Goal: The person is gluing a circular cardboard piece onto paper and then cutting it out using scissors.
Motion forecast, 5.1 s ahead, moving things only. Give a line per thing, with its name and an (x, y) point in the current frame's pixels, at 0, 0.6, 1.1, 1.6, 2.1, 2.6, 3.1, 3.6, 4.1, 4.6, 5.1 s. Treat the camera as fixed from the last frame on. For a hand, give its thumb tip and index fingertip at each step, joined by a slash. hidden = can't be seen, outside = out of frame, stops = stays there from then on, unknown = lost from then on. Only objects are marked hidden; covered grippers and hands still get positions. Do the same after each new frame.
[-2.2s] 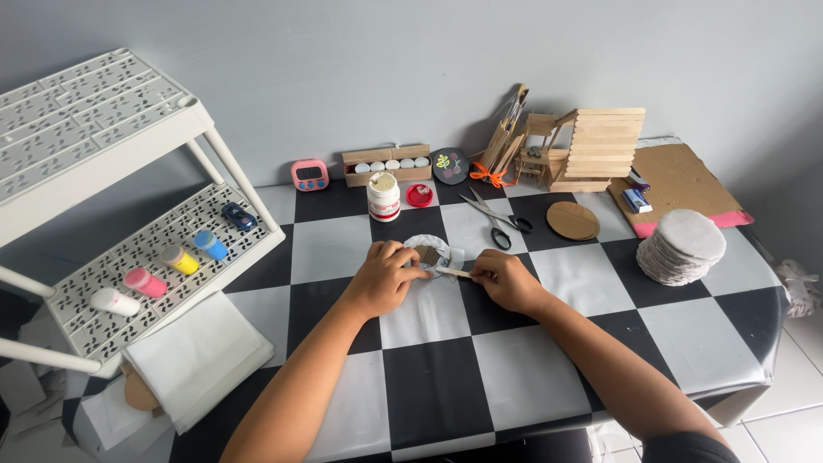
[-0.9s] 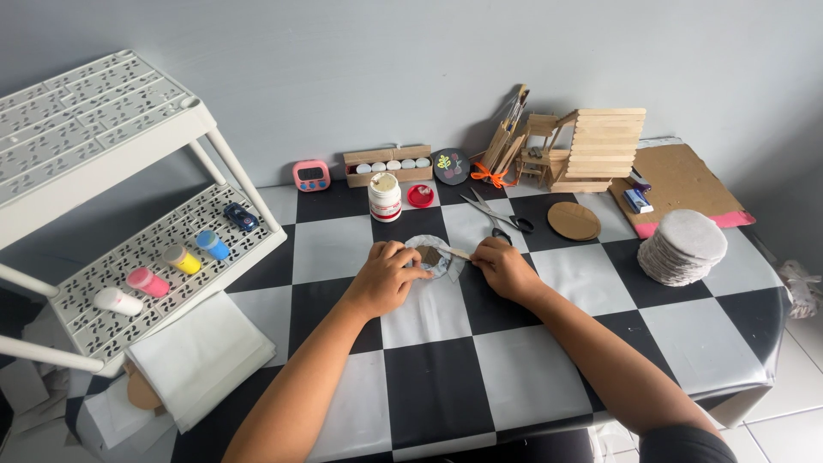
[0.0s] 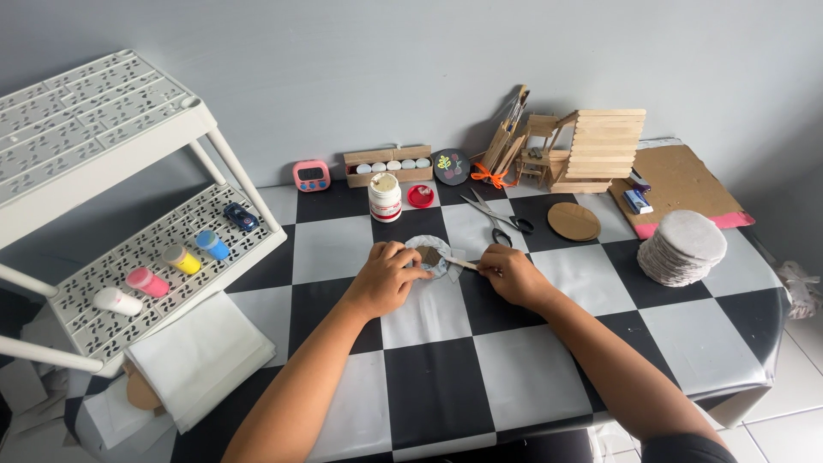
wooden glue stick: (463, 264) (462, 274) (460, 267) (466, 267) (465, 265) (461, 219) (395, 174) (394, 181) stops
left hand: (407, 274)/(423, 279) (408, 274)/(423, 279) (408, 273)/(423, 279) (408, 273)/(424, 279) (409, 273)/(423, 279) (407, 271)/(421, 267) (405, 270)/(420, 266) (413, 274)/(421, 265) (425, 293)/(433, 279) (428, 289)/(436, 285) (427, 285)/(428, 278)
right hand: (484, 271)/(481, 273) (483, 280)/(483, 281) (483, 270)/(478, 272) (487, 272)/(483, 274) (485, 270)/(484, 272) (484, 211)/(479, 211) (403, 170)/(391, 174) (461, 221)/(434, 222) (464, 265)/(442, 261) stops

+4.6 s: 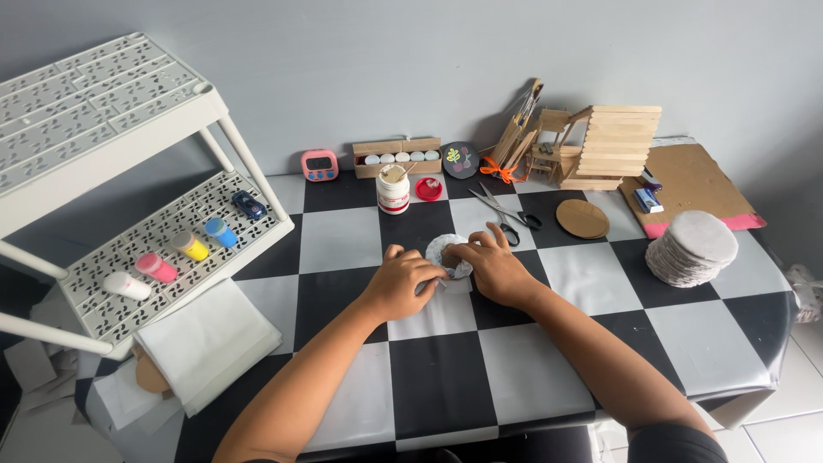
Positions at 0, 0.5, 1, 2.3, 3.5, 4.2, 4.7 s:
left hand: (435, 282)/(443, 278) (434, 277)/(435, 270) (433, 274)/(431, 265) (436, 291)/(438, 271) (436, 277)/(431, 274) (429, 273)/(422, 255) (424, 265)/(409, 213)

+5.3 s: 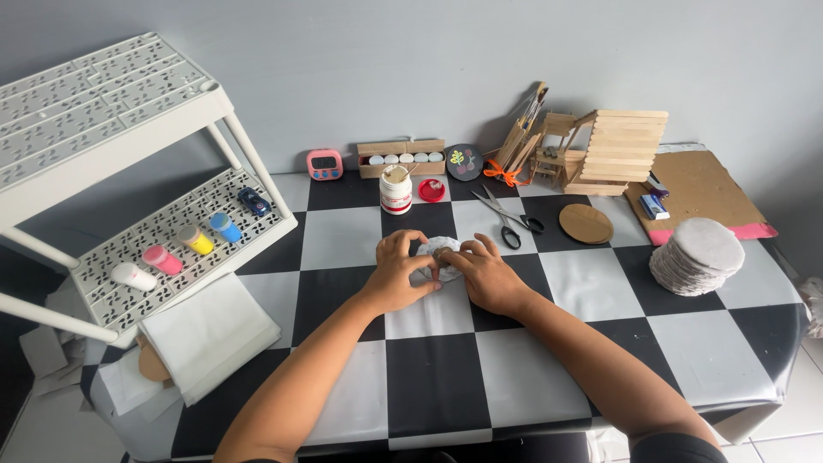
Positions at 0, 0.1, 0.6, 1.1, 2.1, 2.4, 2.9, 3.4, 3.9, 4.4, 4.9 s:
paper-wrapped cardboard disc: (440, 258) (440, 258) (439, 260) (438, 261) (438, 254) (436, 270) (440, 289) (439, 295) (434, 258) (436, 252) (435, 249)
left hand: (438, 287)/(430, 272) (437, 282)/(430, 274) (436, 275)/(426, 268) (441, 273)/(418, 238) (423, 275)/(418, 238) (414, 265)/(421, 247) (415, 263)/(421, 237) (418, 262)/(425, 255) (413, 261)/(419, 238) (417, 262)/(416, 235) (415, 259)/(415, 232)
right hand: (466, 267)/(442, 256) (466, 266)/(442, 256) (465, 271)/(438, 256) (467, 268)/(441, 255) (475, 253)/(466, 231) (466, 256)/(460, 236) (454, 269)/(449, 239) (465, 284)/(456, 253) (462, 274)/(464, 244) (466, 258)/(465, 245) (466, 257)/(468, 253)

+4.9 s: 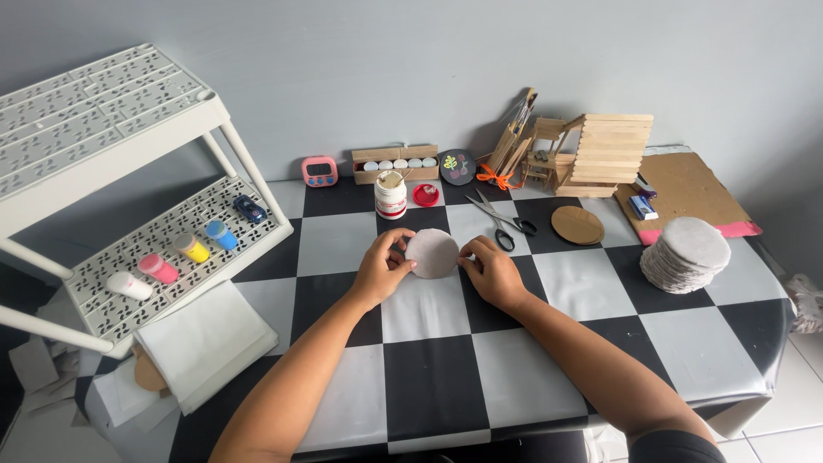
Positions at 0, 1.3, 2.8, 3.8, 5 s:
paper-wrapped cardboard disc: (432, 253) (682, 220) (697, 234) (696, 240) (701, 242)
left hand: (412, 263)/(411, 236) (658, 225)/(653, 201) (700, 252)/(690, 201) (696, 276)/(683, 207) (558, 216)/(563, 200)
right hand: (462, 261)/(464, 256) (698, 241)/(730, 223) (737, 258)/(763, 229) (702, 257)/(742, 227) (592, 226)/(605, 209)

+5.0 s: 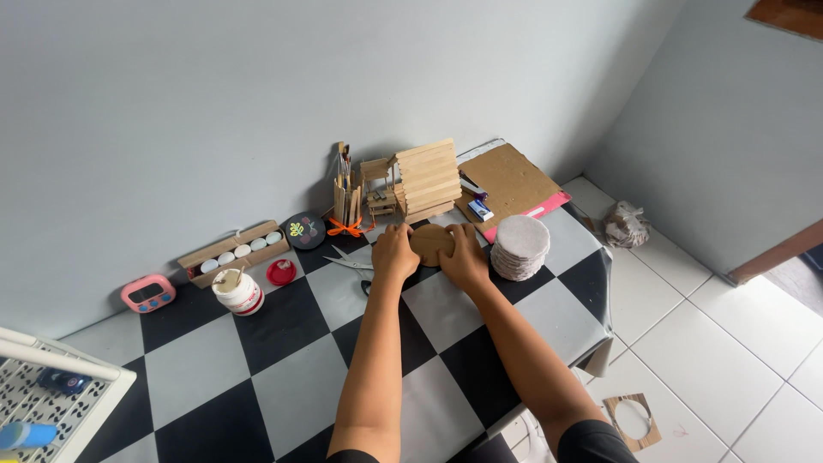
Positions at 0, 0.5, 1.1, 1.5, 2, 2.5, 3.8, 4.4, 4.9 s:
brown cardboard disc: (431, 243) (406, 252) (310, 331) (306, 333) (301, 337) (300, 339) (293, 344) stops
left hand: (408, 254)/(409, 235) (387, 243)/(389, 232) (266, 327)/(271, 325) (259, 331)/(266, 332) (251, 329)/(257, 331) (277, 335)/(277, 327) outside outside outside
right hand: (441, 251)/(447, 231) (429, 246)/(427, 236) (321, 310)/(317, 306) (316, 314)/(314, 309) (310, 316)/(305, 307) (320, 316)/(317, 312) outside outside outside

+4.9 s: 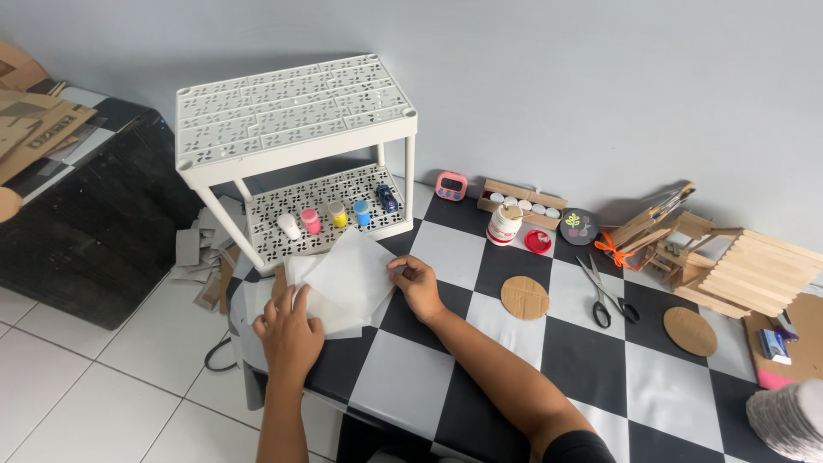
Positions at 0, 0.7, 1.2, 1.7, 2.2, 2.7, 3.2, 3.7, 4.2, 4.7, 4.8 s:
brown cardboard disc: (525, 297) (525, 297) (525, 297) (544, 308) (602, 269) (542, 278) (545, 285) (542, 296) (526, 269) (523, 263) (523, 262)
white square paper sheet: (351, 275) (361, 278) (410, 263) (514, 262) (531, 275) (523, 288) (528, 292) (527, 299) (519, 272) (516, 266) (516, 265)
left hand: (307, 321)/(307, 289) (305, 294)/(303, 270) (399, 275)/(406, 247) (494, 272)/(506, 225) (519, 289)/(517, 255) (536, 290)/(532, 266) (545, 297)/(537, 278) (527, 274)/(531, 283) (534, 277)/(519, 261) (534, 270)/(514, 254) (534, 269)/(514, 253)
right hand: (391, 273)/(387, 269) (403, 275)/(392, 265) (444, 251)/(436, 235) (544, 311)/(552, 278) (610, 286)/(621, 275) (564, 301)/(549, 298) (561, 302)/(577, 275) (572, 304)/(561, 299) (612, 309)/(618, 292) (616, 318)/(628, 308) (613, 314)/(614, 304)

